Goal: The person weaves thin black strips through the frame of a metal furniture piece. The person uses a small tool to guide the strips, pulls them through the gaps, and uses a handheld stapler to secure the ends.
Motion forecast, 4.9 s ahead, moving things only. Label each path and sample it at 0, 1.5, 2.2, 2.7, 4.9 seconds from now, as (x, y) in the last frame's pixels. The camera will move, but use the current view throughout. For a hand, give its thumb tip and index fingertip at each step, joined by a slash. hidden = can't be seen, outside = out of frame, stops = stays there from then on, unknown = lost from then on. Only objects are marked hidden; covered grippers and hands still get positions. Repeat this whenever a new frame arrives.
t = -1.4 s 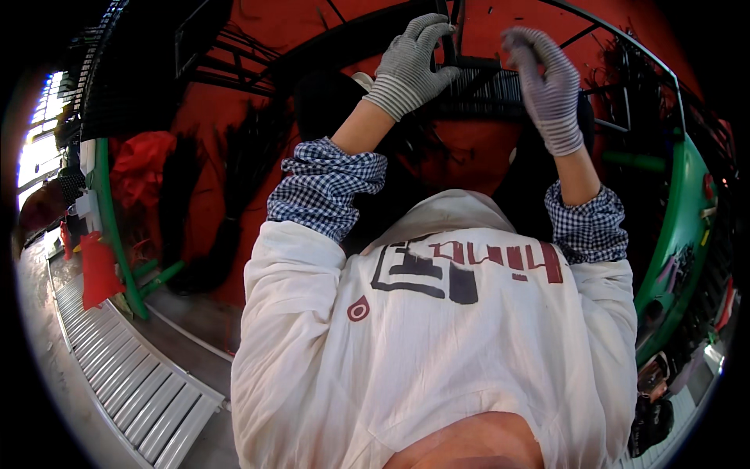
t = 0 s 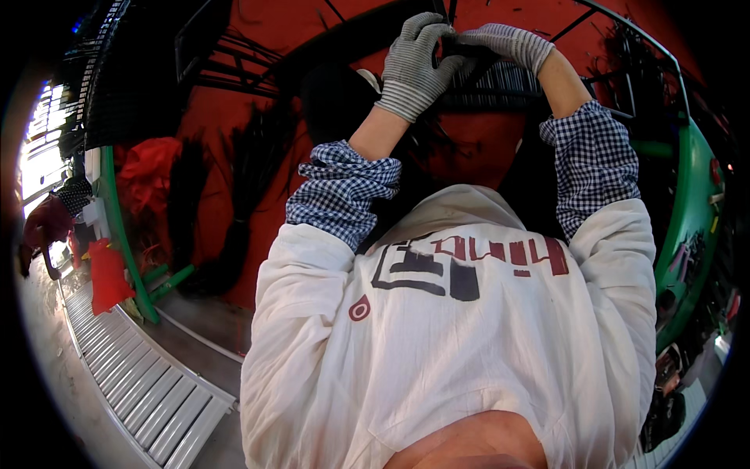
thin black weaving strip: (457, 47) (454, 68) (440, 74) (451, 73) (453, 36)
left hand: (460, 62)/(447, 33) (452, 62)/(461, 41) (458, 58)/(462, 39) (455, 57)/(459, 39) (440, 49)/(449, 29)
right hand: (462, 41)/(454, 41) (461, 84)/(457, 73) (450, 91)/(447, 82) (456, 83)/(453, 71) (454, 14)/(448, 11)

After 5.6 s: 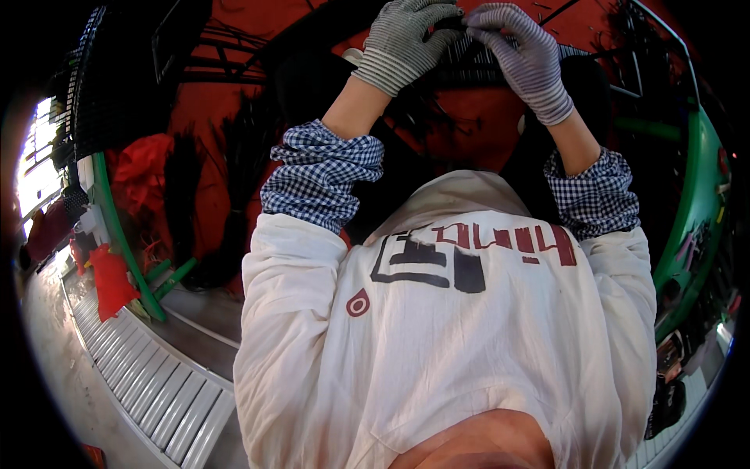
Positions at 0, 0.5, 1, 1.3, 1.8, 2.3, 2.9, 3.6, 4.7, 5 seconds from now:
thin black weaving strip: (461, 28) (462, 48) (461, 50) (461, 54) (460, 56) (463, 59) (478, 57) (476, 52) (469, 53) (464, 54)
left hand: (449, 34)/(457, 9) (450, 36)/(458, 15) (458, 40)/(460, 17) (460, 40)/(461, 21) (459, 42)/(462, 21) stops
right hand: (477, 32)/(474, 26) (480, 65)/(468, 60) (475, 66)/(467, 58) (477, 65)/(467, 59) (478, 67)/(466, 60) (478, 72)/(468, 64) (485, 60)/(492, 44) (477, 42)/(480, 22) (465, 58)/(457, 52) (462, 58)/(464, 45)

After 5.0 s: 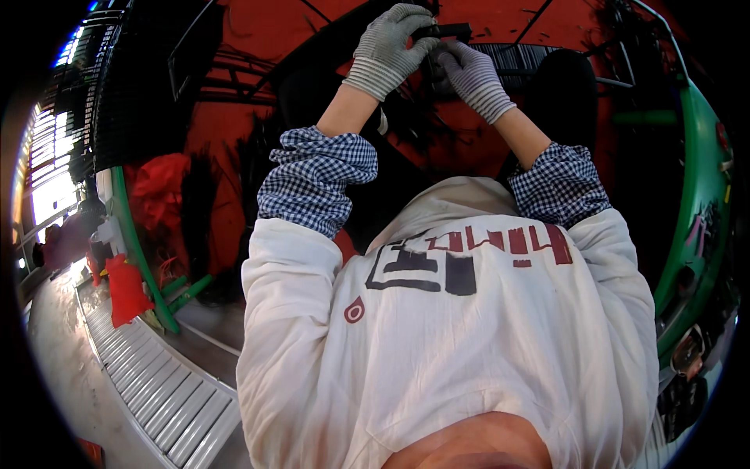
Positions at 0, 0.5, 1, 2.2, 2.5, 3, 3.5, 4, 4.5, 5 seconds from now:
left hand: (431, 39)/(428, 20) (420, 56)/(411, 53) (440, 54)/(434, 47) (440, 47)/(443, 44) (427, 51)/(408, 38) (434, 40)/(393, 3) (436, 36)/(394, 0) (430, 39)/(394, 2) (425, 40)/outside (423, 43)/(393, 1)
right hand: (436, 54)/(439, 43) (438, 58)/(438, 52) (442, 61)/(442, 55) (442, 38)/(436, 17) (444, 37)/(437, 17) (445, 36)/(436, 15) (447, 37)/(437, 18) (449, 37)/(439, 18) (451, 37)/(438, 19) (456, 32)/(449, 10)

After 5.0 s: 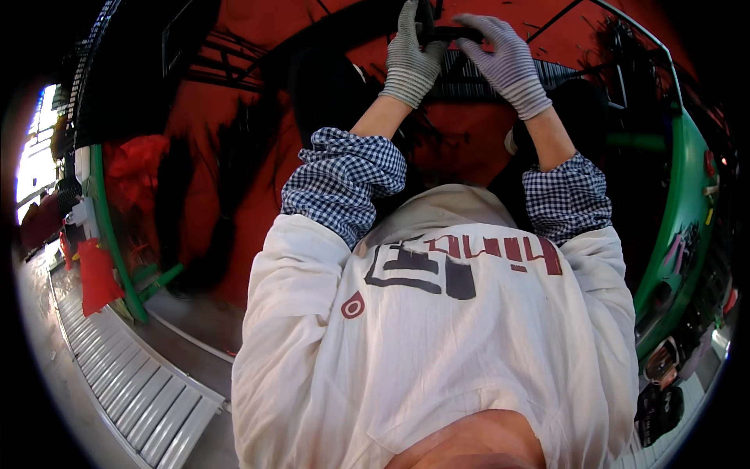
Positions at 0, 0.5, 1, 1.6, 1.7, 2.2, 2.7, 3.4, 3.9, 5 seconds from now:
gray pneumatic stapler: (657, 298) (655, 281) (653, 272) (690, 284) (700, 275) (535, 52) (457, 76) (451, 83) (450, 75) (655, 134)
thin black weaving strip: (446, 46) hidden hidden (424, 43) (423, 43) (428, 40) (428, 39) (433, 35) (434, 30) hidden
left hand: (430, 44)/outside (431, 34)/outside (379, 29)/(349, 4) (412, 33)/outside (413, 32)/outside (413, 35)/outside (418, 35)/outside (434, 30)/outside (436, 25)/outside (425, 28)/outside
right hand: (467, 38)/(463, 15) (690, 203)/(697, 203) (657, 258)/(668, 275) (680, 282)/(688, 294) (695, 268)/(702, 275) (556, 100)/(566, 66) (499, 105)/(479, 61) (495, 107)/(469, 62) (494, 91)/(472, 59) (651, 161)/(673, 145)

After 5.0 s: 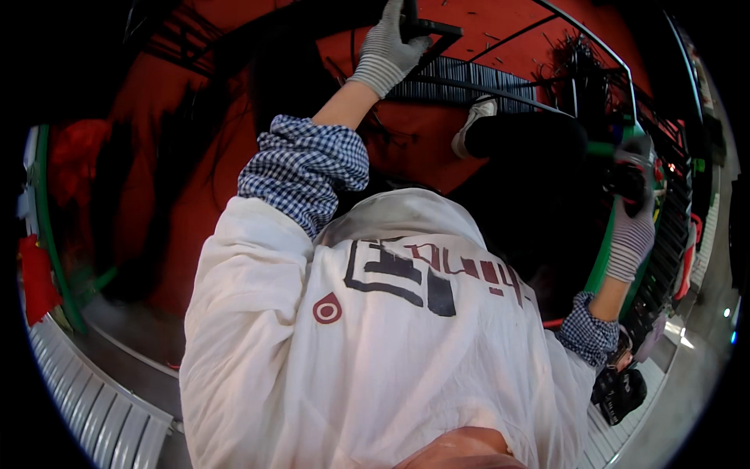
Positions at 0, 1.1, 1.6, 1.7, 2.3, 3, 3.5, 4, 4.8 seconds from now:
pink-handled cutters: hidden (617, 253) (642, 168) (632, 142) (482, 62) (484, 59) (482, 56) (491, 58) (519, 64)
thin black weaving strip: hidden hidden (422, 38) (423, 37) (437, 40) (438, 42) (438, 42) (445, 47) hidden
left hand: (422, 37)/outside (392, 39)/(376, 20) (425, 47)/(415, 44) (429, 44)/(421, 42) (435, 54)/(442, 54) (436, 55)/(442, 55) (432, 55)/(440, 54) (441, 56)/(446, 65) (449, 117)/(451, 115)
right hand: (619, 198)/(642, 187) (608, 251)/(614, 248) (626, 176)/(632, 157) (620, 156)/(621, 133) (479, 83)/(479, 69) (481, 81)/(480, 66) (483, 76)/(481, 66) (490, 74)/(488, 68) (518, 79)/(515, 66)

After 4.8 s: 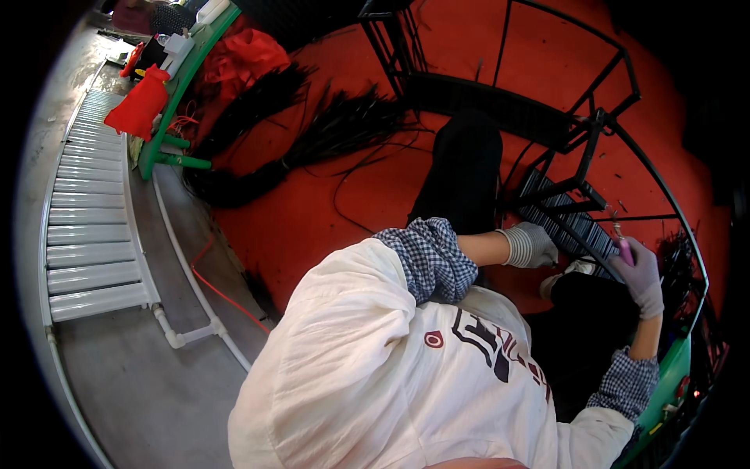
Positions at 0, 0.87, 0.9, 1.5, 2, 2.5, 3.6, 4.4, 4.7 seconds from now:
pink-handled cutters: (622, 243) (621, 432) (620, 432) (628, 420) (628, 423) (643, 417) (601, 225) stops
left hand: (549, 265)/(551, 263) (537, 253)/(541, 249) (539, 248)/(542, 245) (569, 184)/(580, 169) (569, 181)/(580, 171) (556, 177)/(576, 157) (566, 158)/(571, 145) (576, 173)/(573, 143) (576, 176)/(573, 144)
right hand: (614, 258)/(618, 244) (632, 405)/(635, 415) (632, 405)/(635, 414) (626, 411)/(633, 423) (626, 414)/(633, 423) (650, 401)/(654, 404) (592, 234)/(611, 212) (593, 235)/(605, 214) (593, 236)/(603, 216)

